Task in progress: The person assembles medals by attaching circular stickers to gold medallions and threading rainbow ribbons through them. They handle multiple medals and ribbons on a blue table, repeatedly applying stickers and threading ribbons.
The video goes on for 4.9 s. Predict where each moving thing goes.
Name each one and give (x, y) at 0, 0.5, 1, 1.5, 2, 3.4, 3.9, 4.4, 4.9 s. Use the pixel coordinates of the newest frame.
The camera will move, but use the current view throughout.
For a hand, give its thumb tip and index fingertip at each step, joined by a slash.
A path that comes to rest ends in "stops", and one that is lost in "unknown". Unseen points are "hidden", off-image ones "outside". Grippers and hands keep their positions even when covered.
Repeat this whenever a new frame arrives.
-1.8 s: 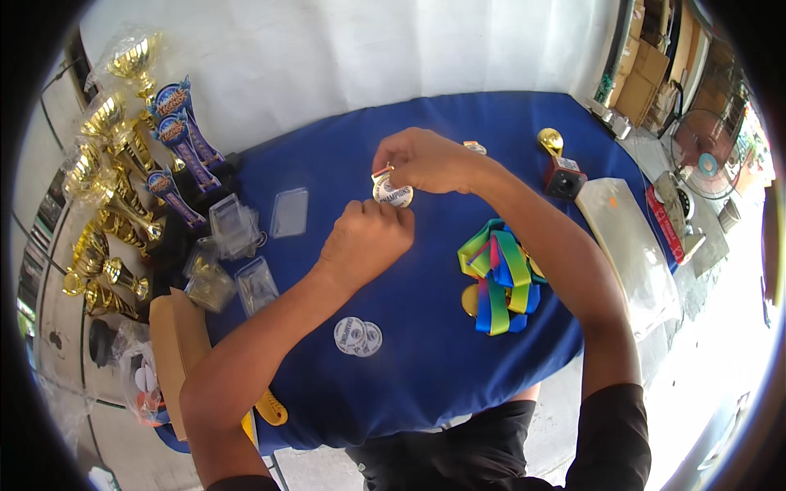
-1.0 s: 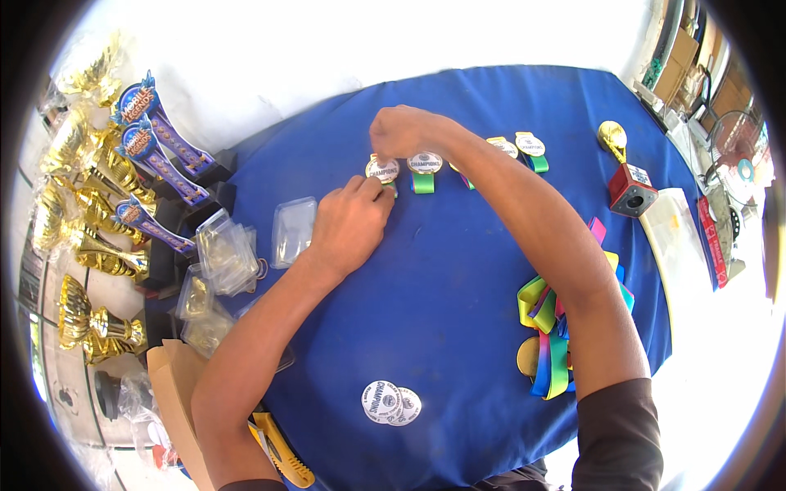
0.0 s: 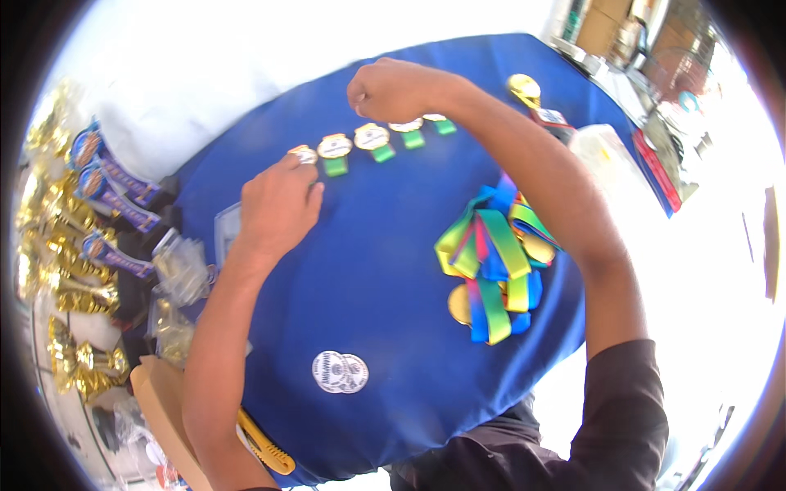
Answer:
gold medal with long rainbow ribbon: (538, 248) (533, 245) (534, 211) (590, 31) (418, 405) (430, 407) (424, 417) stops
round white champions sticker: (330, 371) (330, 371) (330, 371) (330, 371) (330, 371) (305, 407) (419, 417) (413, 421) (413, 423)
left hand: (316, 188)/(309, 186) (383, 211)/(375, 209) (373, 312)/(353, 301) (336, 336)/(329, 319) (334, 388)/(327, 359) (298, 400)/(290, 393) (428, 424)/(407, 394) (413, 425)/(408, 407) (413, 428)/(407, 411)
right hand: (364, 108)/(370, 110) (545, 242)/(547, 236) (544, 217)/(545, 202) (588, 56)/(579, 28) (442, 413)/(433, 406) (426, 401)/(421, 388) (441, 398)/(431, 390) (438, 401)/(417, 403) (436, 409)/(417, 407)

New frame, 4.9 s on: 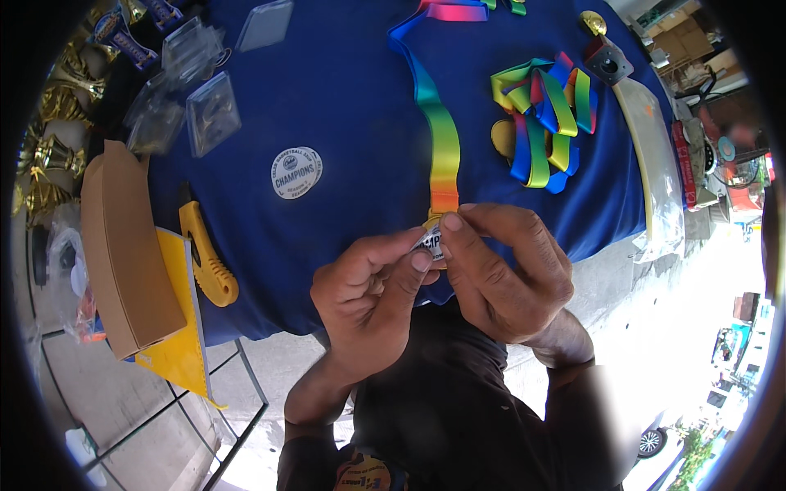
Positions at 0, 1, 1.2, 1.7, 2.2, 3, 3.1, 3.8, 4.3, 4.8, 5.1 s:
round white champions sticker: (431, 242) (436, 245) (437, 246) (435, 246) (436, 246) (438, 241) (438, 242) (457, 223) (491, 228) (458, 259) (458, 260)
left hand: (421, 259)/(421, 231) (425, 262)/(426, 234) (426, 263)/(426, 236) (424, 263)/(425, 236) (425, 265)/(427, 235) (427, 262)/(429, 233) (427, 261)/(429, 231) (444, 225)/(447, 198) (471, 244)/(465, 238) (431, 277)/(424, 275) (430, 274)/(427, 258)
right hand: (450, 248)/(444, 216) (454, 252)/(454, 221) (453, 253)/(452, 221) (453, 252)/(444, 218) (451, 252)/(443, 218) (454, 247)/(445, 226) (453, 248)/(448, 231) (476, 210)/(481, 197) (506, 239)/(523, 206) (466, 273)/(496, 255) (473, 273)/(486, 263)

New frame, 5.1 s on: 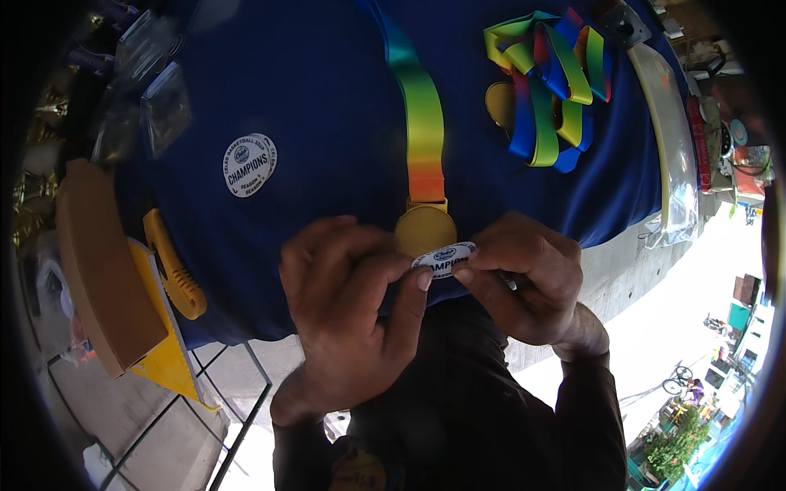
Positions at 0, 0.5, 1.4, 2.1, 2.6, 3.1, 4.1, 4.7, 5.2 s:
round white champions sticker: (443, 260) (459, 258) (446, 253) (443, 249) (443, 246) (445, 240) hidden hidden hidden
left hand: (413, 271)/(407, 256) (426, 277)/(412, 262) (409, 267)/(395, 270) (410, 252)/(391, 258) (405, 252)/(391, 254) (406, 247)/(398, 249) (457, 171)/(428, 152) (448, 179)/(426, 169) (443, 173)/(424, 159)
right hand: (464, 268)/(478, 262) (475, 267)/(488, 253) (473, 263)/(471, 253) (473, 260)/(468, 251) (471, 255)/(466, 243) (474, 246)/(468, 231) (492, 171)/(480, 161) (486, 161)/(466, 153) (482, 171)/(465, 160)

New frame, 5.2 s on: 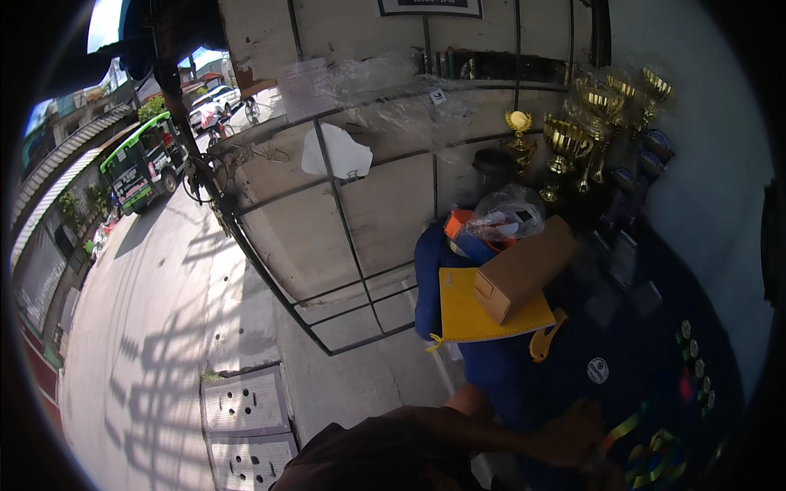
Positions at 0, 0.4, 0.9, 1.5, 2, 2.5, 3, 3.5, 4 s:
left hand: (589, 455)/(590, 444) (592, 455)/(586, 448) (594, 450)/(587, 443) (588, 459)/(587, 450) (591, 458)/(590, 450) (586, 465)/(584, 454) (568, 458)/(565, 451) stops
right hand: (599, 468)/(599, 460) (597, 468)/(598, 457) (602, 462)/(598, 455) (598, 473)/(594, 465) (594, 475)/(594, 471) (589, 476)/(591, 470) (574, 476)/(584, 468) (574, 481)/(589, 467) (576, 483)/(591, 467)

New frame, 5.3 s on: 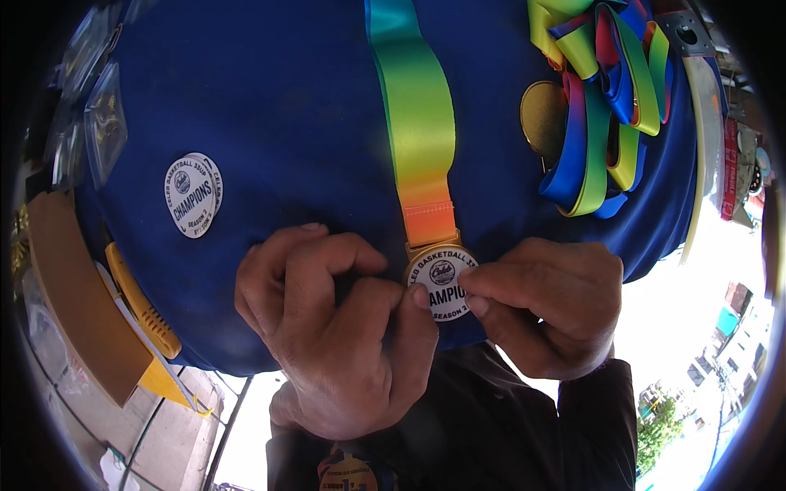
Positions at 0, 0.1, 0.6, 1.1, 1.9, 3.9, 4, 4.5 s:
gold medal with long rainbow ribbon: (441, 277) (441, 277) (441, 277) (441, 277) (441, 277) (410, 194) (410, 193) (396, 197)
left hand: (401, 293)/(380, 303) (401, 293)/(381, 301) (405, 292)/(381, 302) (408, 288)/(384, 299) (402, 282)/(387, 293) (404, 225)/(376, 188) (403, 226)/(375, 188) (383, 232)/(358, 196)
right hand: (487, 294)/(471, 275) (487, 294)/(472, 271) (487, 293)/(472, 271) (488, 292)/(473, 267) (489, 285)/(473, 252) (404, 193)/(422, 162) (401, 190)/(421, 159) (383, 200)/(419, 157)

